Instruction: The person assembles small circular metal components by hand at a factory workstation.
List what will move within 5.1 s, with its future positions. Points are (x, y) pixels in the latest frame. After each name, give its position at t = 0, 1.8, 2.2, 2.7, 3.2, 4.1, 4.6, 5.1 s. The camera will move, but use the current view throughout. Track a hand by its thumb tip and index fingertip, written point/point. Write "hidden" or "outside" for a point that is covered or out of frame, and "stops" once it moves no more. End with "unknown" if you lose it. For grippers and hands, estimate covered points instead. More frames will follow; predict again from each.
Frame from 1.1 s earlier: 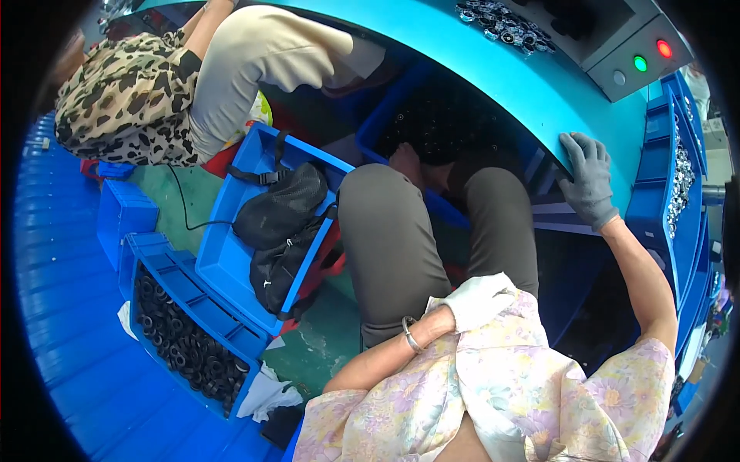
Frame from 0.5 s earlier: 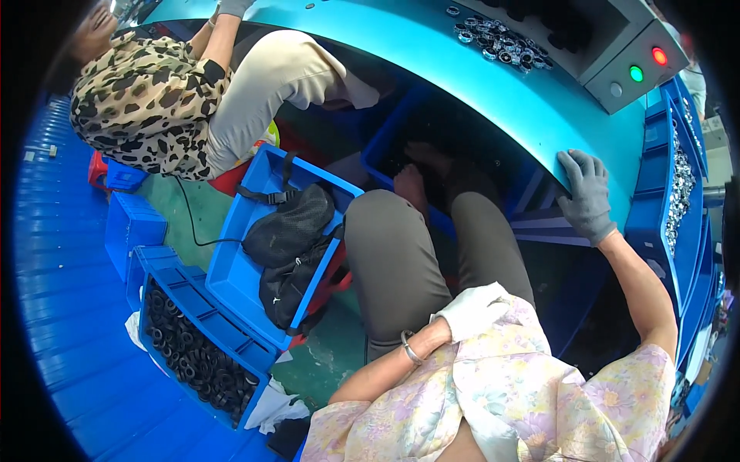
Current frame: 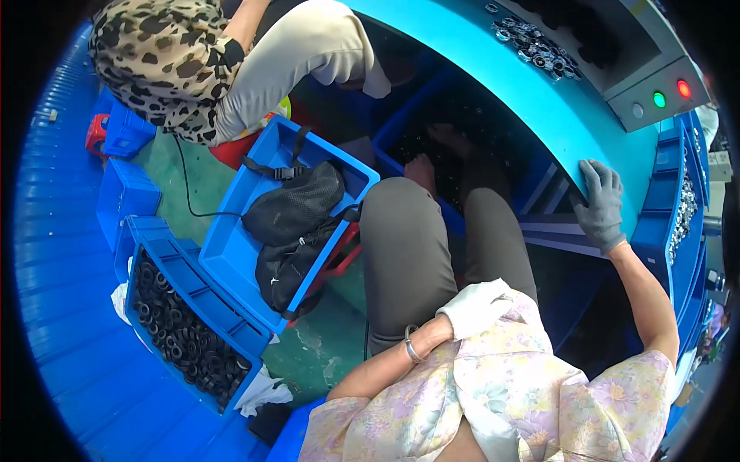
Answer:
left hand: (509, 305)/(509, 298) (532, 276)/(529, 277) (526, 280)/(526, 278) (498, 292)/(496, 290) (501, 289)/(499, 286) (514, 281)/(515, 279) (518, 278)/(517, 278) (513, 275)/(514, 272)
right hand: (581, 194)/(584, 163) (588, 181)/(588, 146) (584, 182)/(583, 147) (566, 195)/(561, 163) (570, 194)/(567, 162) (577, 185)/(576, 151) stops

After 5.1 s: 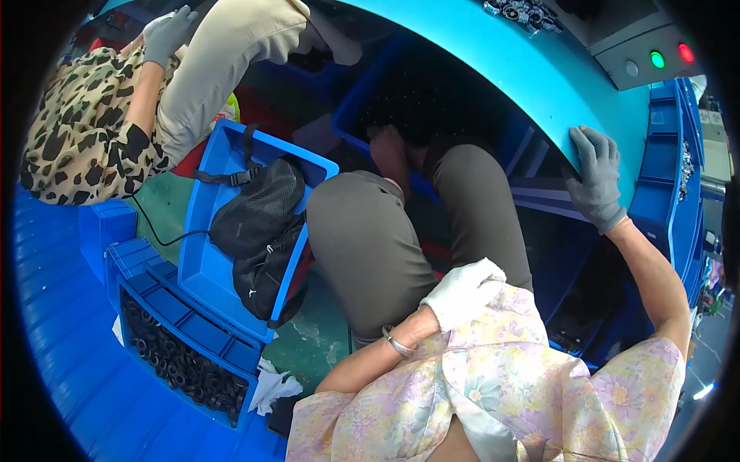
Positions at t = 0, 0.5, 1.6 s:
left hand: (498, 287)/(499, 281) (483, 292)/(485, 286) (492, 298)/(488, 291)

